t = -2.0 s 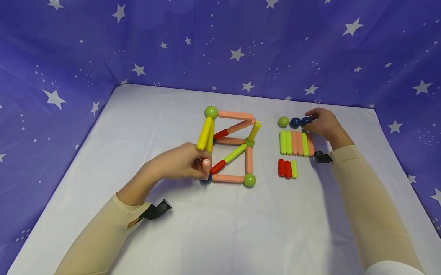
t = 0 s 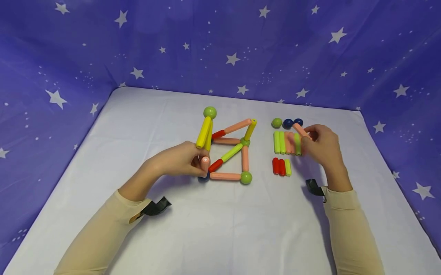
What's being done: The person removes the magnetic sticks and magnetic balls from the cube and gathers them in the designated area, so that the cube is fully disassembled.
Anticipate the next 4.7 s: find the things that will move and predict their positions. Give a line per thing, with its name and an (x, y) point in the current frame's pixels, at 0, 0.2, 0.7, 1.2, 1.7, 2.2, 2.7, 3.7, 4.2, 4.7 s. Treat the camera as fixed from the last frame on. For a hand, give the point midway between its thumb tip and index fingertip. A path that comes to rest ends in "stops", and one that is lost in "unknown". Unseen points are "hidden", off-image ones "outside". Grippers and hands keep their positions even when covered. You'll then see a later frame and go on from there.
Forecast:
long pink stick: (302, 131) (312, 141) (311, 142) stops
long pink stick: (238, 126) (238, 126) (238, 126) (237, 129) (251, 115) (321, 136) hidden hidden (314, 144) (314, 144)
long yellow stick: (250, 130) (250, 130) (250, 130) (250, 130) (250, 130) (250, 130) (250, 130) (287, 130) (322, 144) hidden
right hand: (304, 133) (313, 141) (302, 131) (239, 127) (254, 117) (321, 140) (302, 131) (291, 132) (325, 145) unknown

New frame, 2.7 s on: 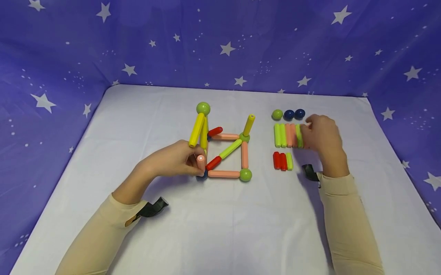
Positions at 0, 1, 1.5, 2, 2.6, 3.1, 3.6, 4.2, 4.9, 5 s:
long yellow stick: (249, 125) (286, 123) (325, 137) hidden hidden (320, 138) stops
short red stick: (215, 131) (215, 131) (215, 131) (215, 131) (215, 131) (215, 131) (213, 135) (265, 141) (295, 162) (295, 161)
right hand: (303, 123) (291, 126) (329, 137) unknown

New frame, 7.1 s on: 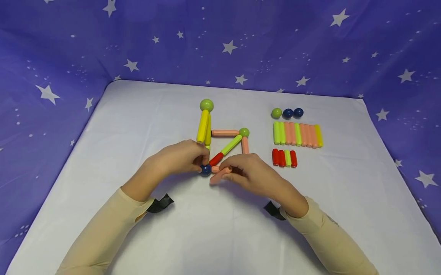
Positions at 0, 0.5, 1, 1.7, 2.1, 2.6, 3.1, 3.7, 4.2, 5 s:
magnetic stick cube frame: (224, 149) (226, 149) (226, 148) (226, 148) (226, 148) (231, 151) (230, 151) (219, 152) (212, 160) (219, 163)
long pink stick: (220, 176) (260, 160) (324, 127) (324, 136) (324, 135) (327, 137) stops
long yellow stick: (203, 126) (203, 126) (203, 126) (203, 126) (203, 126) (203, 126) (216, 132) (217, 130) (208, 132) (262, 135)
green magnetic ball: (206, 105) (206, 105) (206, 105) (206, 105) (206, 105) (206, 105) (206, 105) (206, 105) (206, 105) (191, 159)
long lime green stick: hidden hidden hidden hidden hidden hidden hidden (200, 135) (190, 163) (213, 175)
left hand: (200, 171) (204, 172) (203, 172) (203, 172) (204, 173) (213, 181) (202, 123) (199, 137) (190, 165) (188, 158)
right hand: (218, 176) (267, 163) (328, 133) (327, 139) (327, 134) (263, 142) (212, 137) (220, 133) (215, 128) (269, 137)

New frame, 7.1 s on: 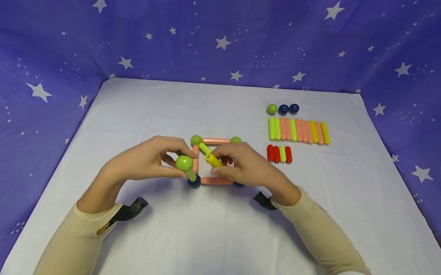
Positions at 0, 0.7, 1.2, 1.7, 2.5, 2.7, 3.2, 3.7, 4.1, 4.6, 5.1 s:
magnetic stick cube frame: (215, 162) (217, 161) (218, 160) (216, 160) (216, 161) (217, 160) (215, 161) (215, 160) (215, 160) (215, 153) (216, 160)
long yellow stick: (214, 161) (287, 112) (335, 130) (333, 132) (329, 134) stops
short lime green stick: (230, 174) (230, 174) (230, 174) (230, 174) (232, 197) (271, 160) (294, 155) stops
green magnetic ball: (184, 163) (188, 165) (192, 164) (190, 164) (189, 163) (190, 164) (189, 164) (191, 164) (191, 164) (188, 172) (250, 121)
left hand: (189, 170) (192, 170) (195, 169) (193, 169) (194, 169) (194, 169) (194, 170) (193, 177) (191, 182) stops
right hand: (212, 171) (285, 108) (338, 126) (302, 123) (232, 197) (266, 157) (296, 147) (287, 147) (221, 161) (181, 175) (245, 122)

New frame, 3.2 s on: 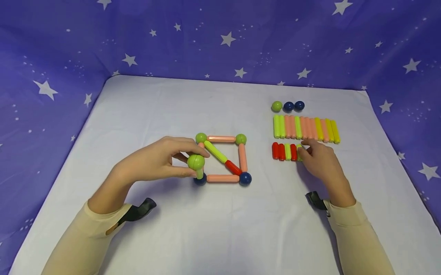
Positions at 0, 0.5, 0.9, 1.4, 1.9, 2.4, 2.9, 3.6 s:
green magnetic ball: (196, 162) (197, 162) (197, 162) (194, 170) (256, 119) (309, 103) (311, 108) (309, 108)
left hand: (201, 168) (199, 175) (197, 180) stops
right hand: (301, 145) (293, 145) (227, 159) (188, 174) (251, 119) (306, 101) (311, 105) (313, 104)

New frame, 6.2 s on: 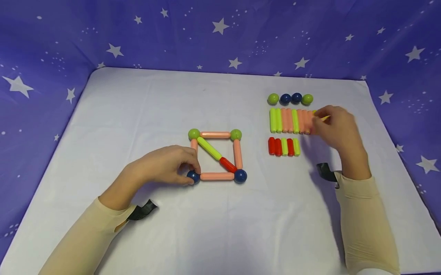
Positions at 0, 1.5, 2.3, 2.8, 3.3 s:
dark blue magnetic ball: (240, 176) (239, 176) (282, 126) (321, 106) (319, 103)
left hand: (194, 182) (203, 180) stops
right hand: (312, 118) (234, 181) (280, 125) (319, 103) (319, 102)

